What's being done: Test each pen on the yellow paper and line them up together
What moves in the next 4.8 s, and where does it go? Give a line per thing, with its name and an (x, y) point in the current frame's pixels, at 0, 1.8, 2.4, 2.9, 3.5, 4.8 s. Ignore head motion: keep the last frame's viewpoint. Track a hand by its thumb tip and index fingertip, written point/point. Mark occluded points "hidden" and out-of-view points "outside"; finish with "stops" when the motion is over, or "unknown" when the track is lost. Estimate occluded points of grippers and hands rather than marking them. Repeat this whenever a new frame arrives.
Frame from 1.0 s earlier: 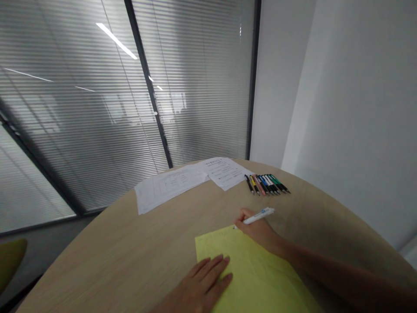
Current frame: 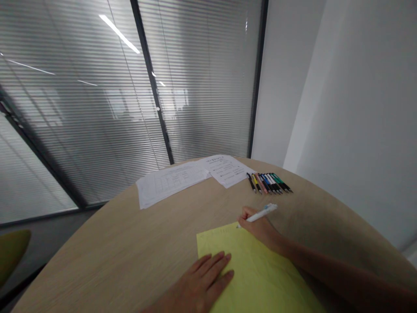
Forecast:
white pen: (260, 215) (253, 207) (253, 207) (253, 208) (253, 207) hidden
left hand: outside/(241, 279) (220, 301)/(235, 275) (222, 303)/(236, 274) outside/(238, 278) outside/(239, 277) outside/(239, 277)

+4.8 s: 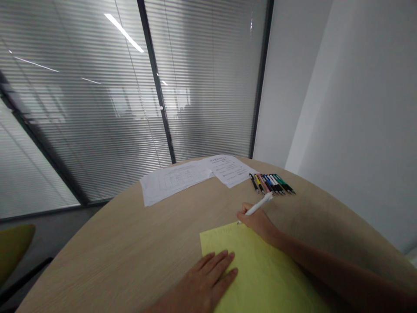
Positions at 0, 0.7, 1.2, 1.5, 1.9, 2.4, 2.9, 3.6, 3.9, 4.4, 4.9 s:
white pen: hidden (257, 200) (261, 201) (265, 200) (269, 202) (265, 200) (257, 208) (226, 211) (223, 205) (225, 209) (225, 209)
left hand: outside/(243, 275) outside/(242, 274) (200, 256)/(203, 220) (193, 242)/(192, 217) (194, 243)/(192, 218) (194, 242)/(193, 218) (200, 239)/(201, 216) (220, 215)/(218, 214) (210, 211)/(209, 210) (213, 212)/(210, 222) (211, 209)/(209, 222)

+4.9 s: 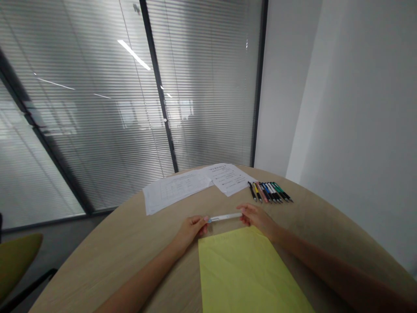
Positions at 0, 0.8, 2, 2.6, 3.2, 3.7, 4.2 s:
right hand: (239, 210)/(238, 214) (238, 213)/(241, 223) (240, 213)/(243, 223) (239, 215)/(241, 218) (239, 215)/(238, 213) (240, 213)/(241, 219) (240, 212)/(242, 220)

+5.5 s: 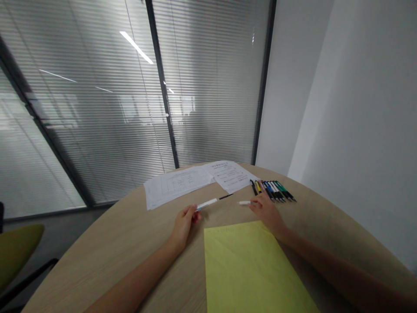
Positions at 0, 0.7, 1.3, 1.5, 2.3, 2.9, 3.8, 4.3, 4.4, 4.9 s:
white pen: (206, 204) (209, 208) (211, 210) (208, 206) (206, 212) (212, 212) stops
white pen tip section: (245, 203) (249, 204) hidden hidden hidden hidden (259, 201) (246, 208) (243, 212) (244, 208)
thin pen ink refill: (222, 198) (226, 205) (233, 209) (234, 206) (242, 205) (241, 200) (216, 207) (219, 214) stops
left hand: (198, 206)/(200, 217) (202, 207)/(202, 221) (204, 208)/(204, 220) (200, 207)/(200, 216) (205, 220)/(204, 218) (209, 218)/(209, 216) (208, 215)/(210, 215) (210, 218)/(213, 218) stops
right hand: (249, 204)/(250, 204) (251, 208)/(252, 206) (246, 210)/(245, 212) (249, 208)/(248, 211) (249, 212)/(251, 218) (250, 207)/(251, 215) (258, 204)/(264, 207) (251, 208)/(250, 208) (249, 211)/(247, 211) (249, 208)/(247, 208)

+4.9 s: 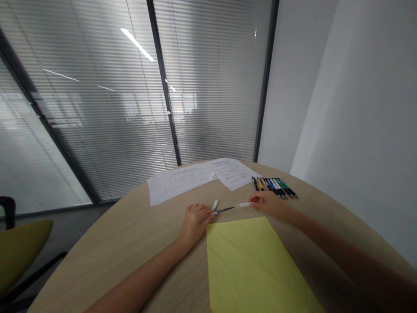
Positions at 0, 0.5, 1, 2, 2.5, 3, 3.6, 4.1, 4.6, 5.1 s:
white pen: (214, 206) (214, 206) (214, 206) (213, 210) (209, 202) (210, 200) (211, 203) (213, 203) (223, 210) (226, 213)
white pen tip section: (246, 204) (243, 208) (236, 220) (246, 202) (248, 202) (248, 203) (249, 205) (249, 205) (245, 207) hidden
thin pen ink refill: (221, 211) (223, 214) (225, 222) (234, 196) (237, 195) (236, 199) (237, 204) (237, 203) (235, 208) hidden
left hand: (212, 215)/(214, 215) (215, 216)/(217, 217) (220, 223)/(223, 224) (212, 219)/(208, 210) (202, 209)/(204, 206) (203, 206)/(204, 203) (203, 206)/(206, 201) (203, 204)/(207, 204) (211, 209)/(211, 218) (213, 216)/(216, 212)
right hand: (250, 204)/(248, 204) (249, 208)/(246, 208) (241, 220)/(240, 221) (247, 204)/(248, 207) (250, 201)/(251, 204) (249, 204)/(252, 207) (251, 204)/(255, 209) (250, 204)/(254, 209) (248, 207)/(250, 210) (245, 209)/(252, 216)

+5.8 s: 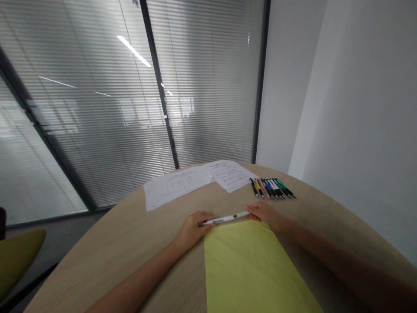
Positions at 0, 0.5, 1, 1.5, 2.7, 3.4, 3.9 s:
right hand: (243, 208)/(252, 219) (244, 207)/(243, 209) (244, 205)/(246, 220) (243, 217)/(245, 214) (241, 215)/(247, 225) (242, 210)/(248, 224) (243, 216)/(246, 215)

